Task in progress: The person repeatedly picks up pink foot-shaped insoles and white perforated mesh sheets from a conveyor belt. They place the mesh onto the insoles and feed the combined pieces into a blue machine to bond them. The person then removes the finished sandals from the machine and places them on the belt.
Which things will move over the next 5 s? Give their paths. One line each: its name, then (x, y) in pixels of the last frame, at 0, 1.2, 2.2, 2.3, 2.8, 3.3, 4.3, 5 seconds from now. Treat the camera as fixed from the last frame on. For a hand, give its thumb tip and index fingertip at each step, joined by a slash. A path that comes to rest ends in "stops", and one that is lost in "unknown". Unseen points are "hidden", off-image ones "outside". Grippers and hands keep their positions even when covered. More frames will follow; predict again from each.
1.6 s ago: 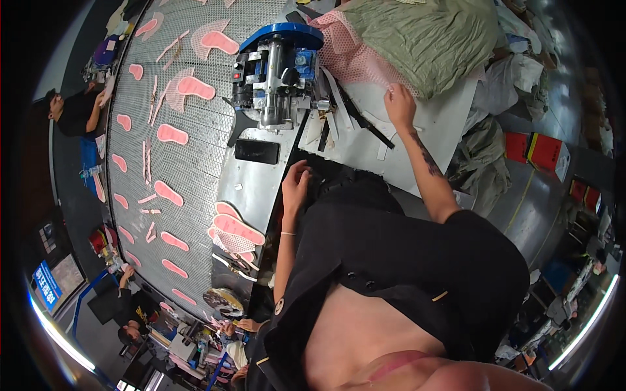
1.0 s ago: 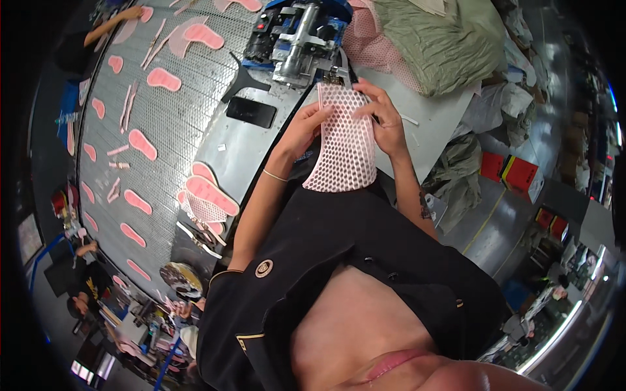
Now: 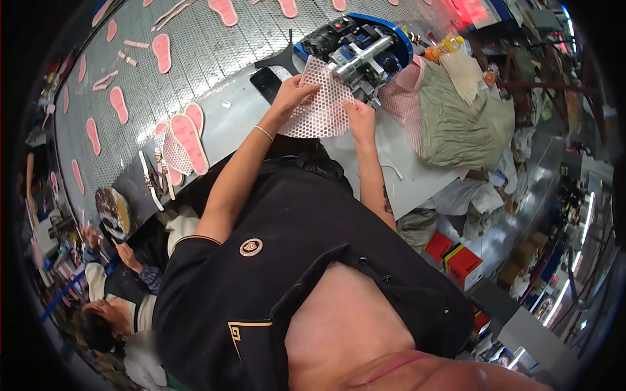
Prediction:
pale pink perforated mesh sheet: (318, 103) (317, 106) (209, 72) (206, 65) (186, 4) (232, 2) (250, 1) (250, 1)
pink foot-shaped insole: (223, 10) (223, 10) (223, 10) (223, 10) outside (263, 11) (250, 16) (250, 16)
left hand: (317, 84)/(317, 89) (301, 116)/(304, 93) (199, 85)/(198, 63) (198, 75)/(197, 55) (201, 32)/(196, 16) (241, 27)/(233, 13) (241, 106)/(239, 84) (274, 142)/(269, 120)
right hand: (345, 102)/(340, 102) (343, 100)/(341, 78) (255, 62)/(259, 32) (258, 44)/(260, 23) (243, 17)/(253, 2) (260, 36)/(273, 20) (323, 147)/(322, 141) (402, 136)/(406, 131)

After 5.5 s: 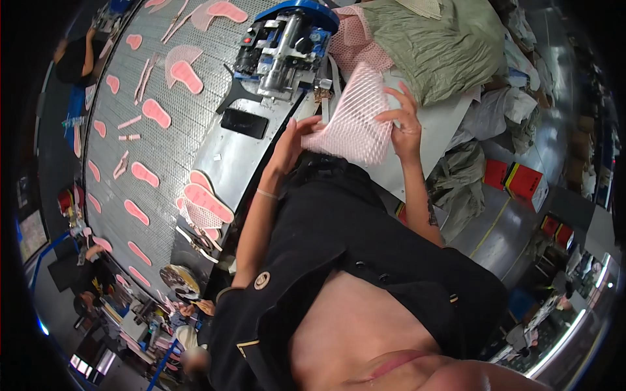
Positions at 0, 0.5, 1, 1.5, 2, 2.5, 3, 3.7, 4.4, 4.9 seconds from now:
pale pink perforated mesh sheet: (354, 119) (327, 136) (315, 122) (279, 114) (268, 113) (229, 151) (194, 163) (137, 139) (169, 87) (169, 87)
pink foot-shaped insole: (156, 113) (156, 113) (156, 113) (156, 113) (156, 113) (156, 113) (156, 113) (162, 91) (153, 97) (179, 97)
left hand: (293, 119)/(321, 121) (306, 121)/(313, 126) (289, 106)/(298, 110) (264, 123)/(264, 120) (276, 122)/(292, 125) (232, 160)/(241, 152) (199, 167)/(203, 162) (142, 133)/(131, 137) (182, 157)/(164, 154) (215, 155)/(198, 142)
right hand: (381, 119)/(377, 116) (345, 124)/(335, 115) (324, 123)/(320, 116) (289, 101)/(289, 102) (290, 102)/(296, 107) (270, 142)/(272, 141) (234, 137)/(235, 126) (178, 99)/(166, 86) (167, 114)/(160, 101) (269, 155)/(270, 155)

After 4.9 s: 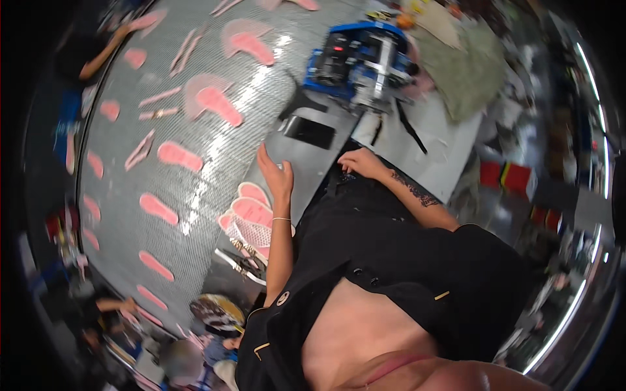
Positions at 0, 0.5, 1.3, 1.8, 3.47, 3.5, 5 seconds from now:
pale pink perforated mesh sheet: hidden hidden (420, 101) (470, 105) (395, 141) (395, 141) (311, 129)
left hand: (283, 161)/(262, 145) (314, 167)/(296, 148) (343, 169)/(330, 152) (370, 155)/(367, 138) (363, 112)/(368, 118) (360, 110)/(365, 117) (334, 144)/(326, 145)
right hand: (344, 162)/(341, 163) (412, 121)/(412, 118) (433, 118)/(434, 117) (486, 111)/(487, 105) (394, 121)/(390, 120) (391, 118)/(388, 117) (324, 123)/(307, 128)

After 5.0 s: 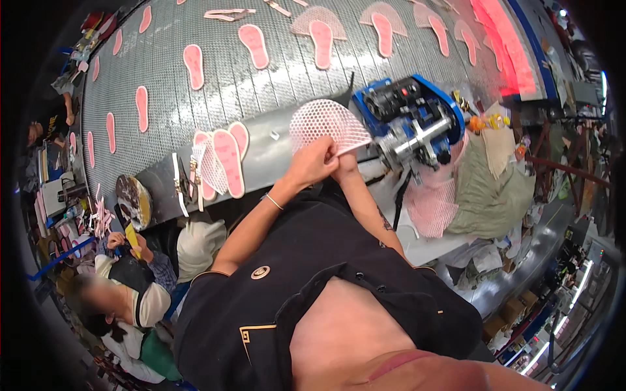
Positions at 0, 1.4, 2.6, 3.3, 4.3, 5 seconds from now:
pale pink perforated mesh sheet: (328, 127) (259, 27) (283, 38) stops
pale pink perforated mesh sheet: hidden hidden (424, 199) (389, 207) (355, 161) (340, 146)
pink foot-shaped insole: (253, 46) (231, 90) (293, 73) stops
left hand: (334, 156)/(328, 151) (247, 116)/(223, 107) (288, 183)/(276, 159) (391, 194)/(391, 187) (350, 152)/(347, 147) (340, 157)/(349, 168)
right hand: (343, 134)/(326, 126) (287, 37)/(273, 37) (442, 216)/(447, 219) (412, 207)/(412, 201) (376, 161)/(373, 164) (376, 169)/(370, 171)

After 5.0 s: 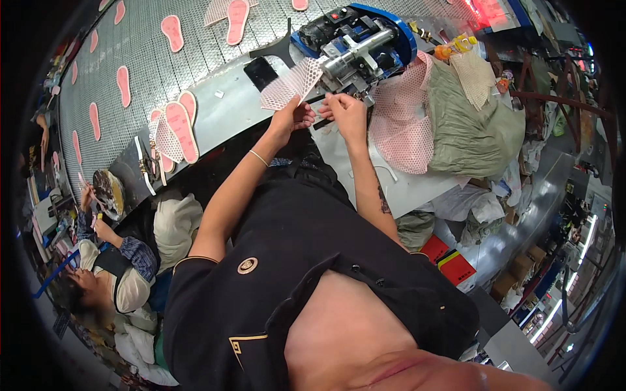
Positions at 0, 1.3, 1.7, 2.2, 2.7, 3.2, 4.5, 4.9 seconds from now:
pale pink perforated mesh sheet: (292, 86) (210, 34) (214, 3) (199, 16) stops
pale pink perforated mesh sheet: hidden hidden hidden hidden hidden (403, 140) (365, 150) (327, 133)
pink foot-shaped insole: (172, 32) (172, 32) (181, 24) (162, 68) (195, 32) (209, 28) stops
left hand: (293, 95)/(305, 106) (195, 59)/(186, 42) (197, 40)/(177, 37) (181, 92)/(159, 90) (206, 56)/(187, 48) (235, 111)/(231, 119) (337, 126)/(343, 108) (328, 98)/(329, 108)
right hand: (329, 96)/(324, 101) (238, 29)/(223, 30) outside (226, 39)/(218, 45) (330, 143)/(328, 142) (417, 160)/(429, 167) (381, 161)/(381, 156) (345, 132)/(343, 129)

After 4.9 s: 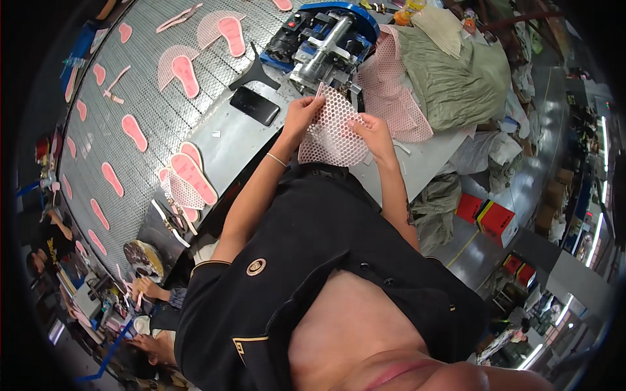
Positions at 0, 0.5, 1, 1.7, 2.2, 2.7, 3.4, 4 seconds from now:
pale pink perforated mesh sheet: (333, 130) (296, 107) (289, 104) (269, 106) (180, 119) (174, 80) (151, 87) (151, 87)
pink foot-shaped insole: (134, 132) (134, 132) (134, 132) (134, 132) (134, 132) (134, 132) (137, 138) (157, 99)
left hand: (321, 98)/(326, 107) (288, 93)/(288, 96) (298, 119)/(310, 129) (258, 130)/(254, 105) (193, 137)/(172, 115) (152, 122)/(136, 124) (158, 142)/(139, 155) (209, 118)/(187, 110)
right hand: (350, 123)/(346, 121) (319, 97)/(317, 101) (320, 94)/(322, 100) (281, 121)/(272, 95) (204, 108)/(202, 82) (194, 63)/(178, 67) (188, 96)/(181, 105) (345, 154)/(349, 151)

